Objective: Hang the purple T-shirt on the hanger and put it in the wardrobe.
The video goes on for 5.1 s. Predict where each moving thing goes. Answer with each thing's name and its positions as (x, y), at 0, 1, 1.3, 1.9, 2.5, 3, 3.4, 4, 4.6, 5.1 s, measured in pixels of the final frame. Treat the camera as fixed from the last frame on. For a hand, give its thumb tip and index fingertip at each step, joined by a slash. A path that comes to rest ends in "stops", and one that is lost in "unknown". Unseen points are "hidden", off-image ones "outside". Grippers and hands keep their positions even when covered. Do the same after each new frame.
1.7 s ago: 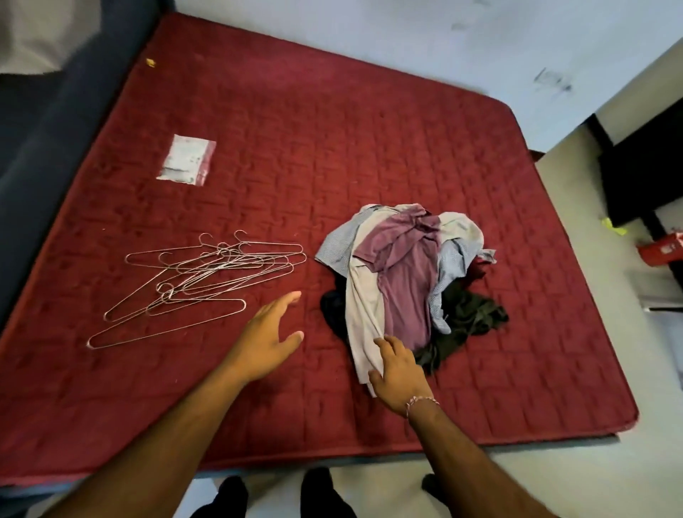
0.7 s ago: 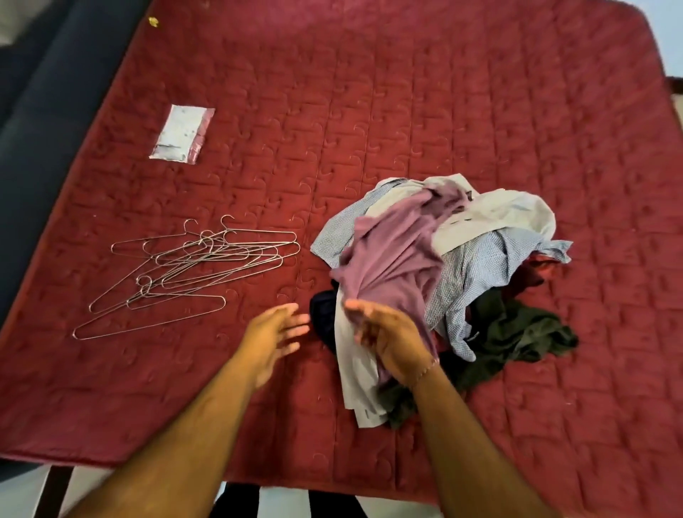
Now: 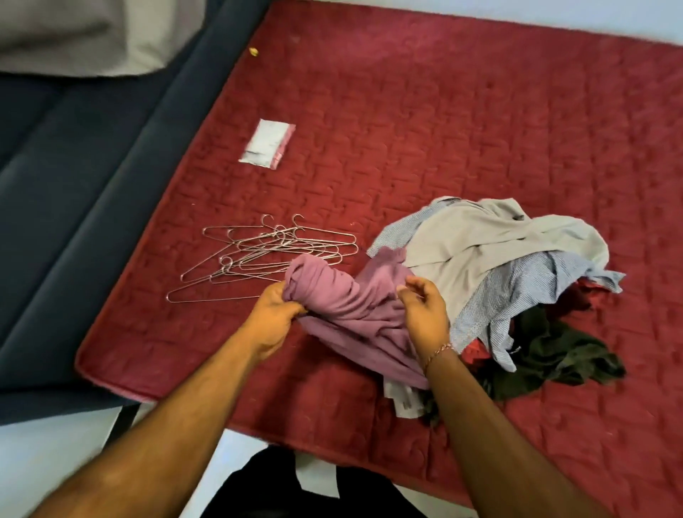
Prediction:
purple T-shirt: (361, 312) (79, 370) (102, 377) (129, 359) (205, 367) (216, 369) (222, 372) (210, 371) (191, 324) (207, 322)
left hand: (312, 313)/(329, 290) (152, 302)/(169, 286) (173, 314)/(174, 325) (48, 321)/(107, 270) (145, 318)/(145, 301) (156, 314)/(170, 311) (160, 348)/(170, 320) (153, 322)/(159, 323) (158, 295)/(159, 304) (182, 319)/(178, 323)
right hand: (395, 291)/(402, 286) (167, 321)/(160, 317) (170, 340)/(162, 324) (231, 318)/(222, 317) (249, 279)/(253, 297) (281, 281)/(271, 289) (283, 283)/(277, 293) (261, 289)/(268, 311) (257, 285)/(256, 280) (236, 293)/(251, 293)

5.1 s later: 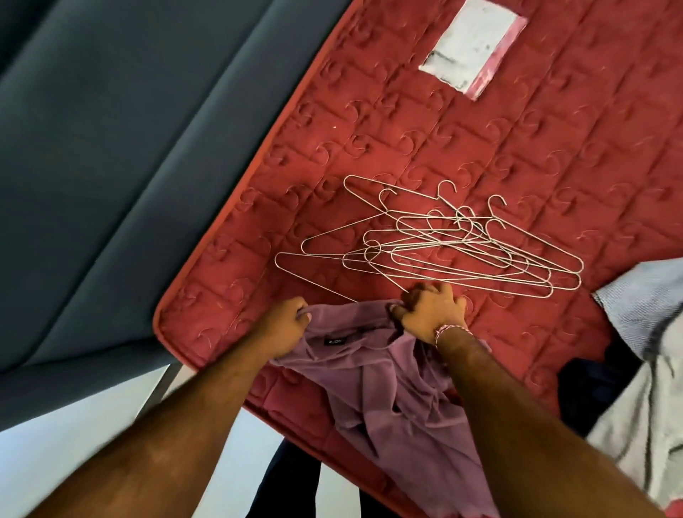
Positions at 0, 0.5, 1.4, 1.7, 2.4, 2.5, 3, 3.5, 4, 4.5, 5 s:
purple T-shirt: (390, 395) (369, 394) (467, 516) outside hidden hidden hidden hidden hidden hidden hidden
wire hanger: (357, 280) (310, 275) outside hidden hidden hidden hidden hidden hidden hidden hidden
left hand: (305, 318)/(300, 323) (300, 320)/(293, 329) (449, 319)/(442, 320) unknown
right hand: (392, 306)/(405, 304) (321, 282)/(335, 261) unknown

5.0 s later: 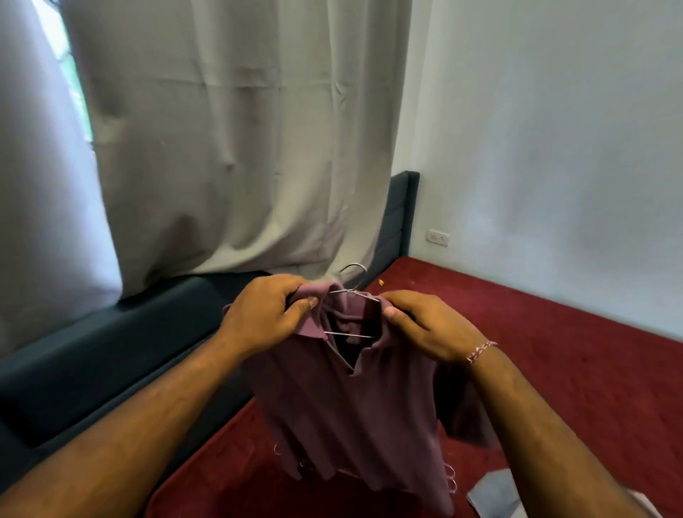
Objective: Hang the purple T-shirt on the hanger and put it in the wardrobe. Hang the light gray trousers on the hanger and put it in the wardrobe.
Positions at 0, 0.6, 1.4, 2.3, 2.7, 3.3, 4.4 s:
purple T-shirt: (357, 401) outside hidden hidden hidden hidden hidden
right hand: (385, 302)/(376, 301) outside unknown

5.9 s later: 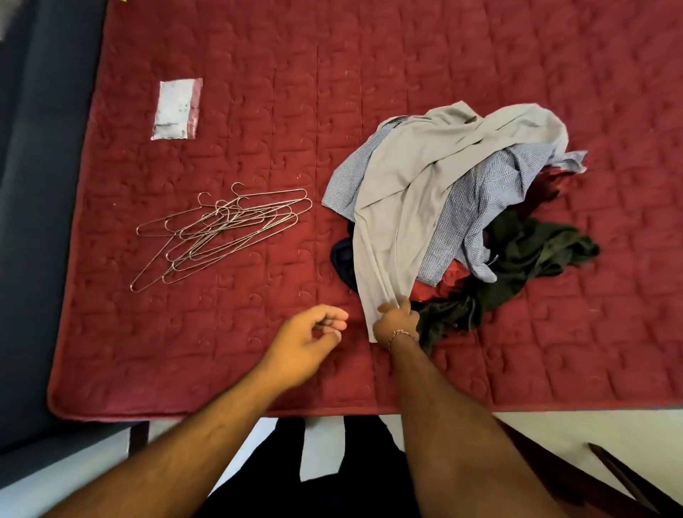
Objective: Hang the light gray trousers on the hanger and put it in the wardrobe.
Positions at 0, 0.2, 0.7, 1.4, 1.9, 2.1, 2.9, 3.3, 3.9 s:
light gray trousers: (416, 187) (421, 183) (416, 192) (253, 253) (135, 318) (89, 298) (97, 260) (172, 285) (188, 319)
left hand: (331, 333)/(344, 321) (326, 315)/(337, 304) (333, 304)/(341, 305) (256, 263)/(259, 260) (100, 319)/(113, 297) (57, 315)/(110, 325) (165, 278)/(164, 243) (162, 257)/(124, 209) (127, 218)/(146, 217)
right hand: (379, 327)/(379, 315) (365, 321)/(355, 310) (403, 246)/(389, 248) (278, 297)/(276, 301) (126, 287)/(136, 276) (89, 264)/(87, 250) (107, 200)/(118, 194) (186, 192)/(169, 190) (291, 210)/(319, 180)

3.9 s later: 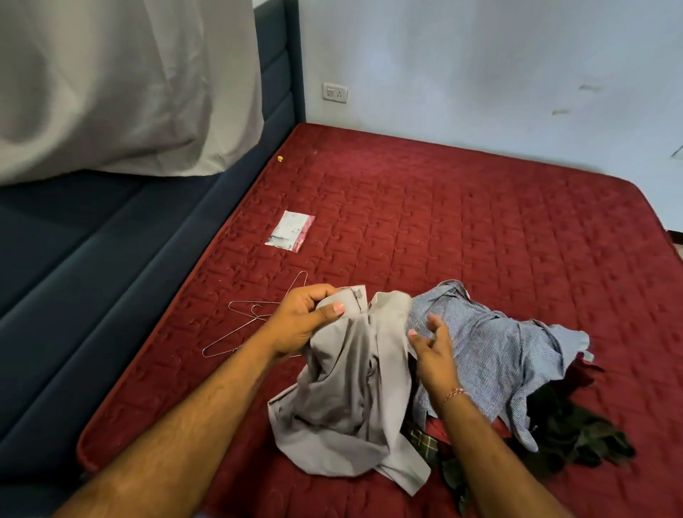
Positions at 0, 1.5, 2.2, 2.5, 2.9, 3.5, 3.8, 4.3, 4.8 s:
light gray trousers: (352, 385) (289, 416) (269, 415) (272, 415) (282, 417) (289, 401) (283, 387) (261, 409) (243, 406)
left hand: (343, 308)/(347, 310) (293, 357)/(298, 355) (272, 374)/(282, 369) (265, 371)/(275, 365) (271, 375)/(273, 375) (261, 349)/(265, 350) (241, 332)/(239, 335) (228, 391)/(228, 395) (277, 360)/(304, 324)
right hand: (406, 331)/(425, 316) (297, 394)/(284, 358) (286, 359)/(290, 378) (288, 367)/(294, 378) (298, 365)/(305, 374) (363, 350)/(352, 351) (332, 372)/(330, 354) (298, 343)/(299, 344) (266, 352)/(275, 349)

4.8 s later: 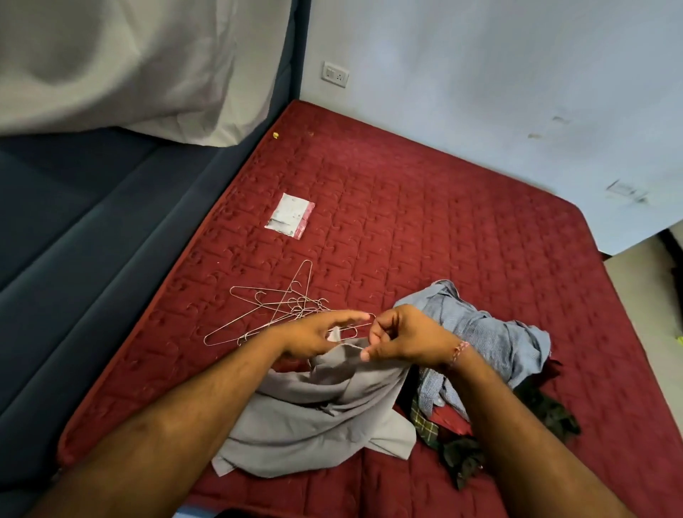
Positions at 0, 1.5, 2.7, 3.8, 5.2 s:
light gray trousers: (326, 406) (375, 406) (415, 418) (389, 412) (376, 407)
left hand: (343, 359)/(367, 323) (381, 331)/(386, 329) (422, 353)/(418, 361) (386, 350)/(378, 364) (360, 366)/(353, 367)
right hand: (363, 355)/(372, 352) (405, 332)/(405, 331) (429, 332)/(436, 334) (401, 350)/(401, 350) (414, 376)/(423, 364)

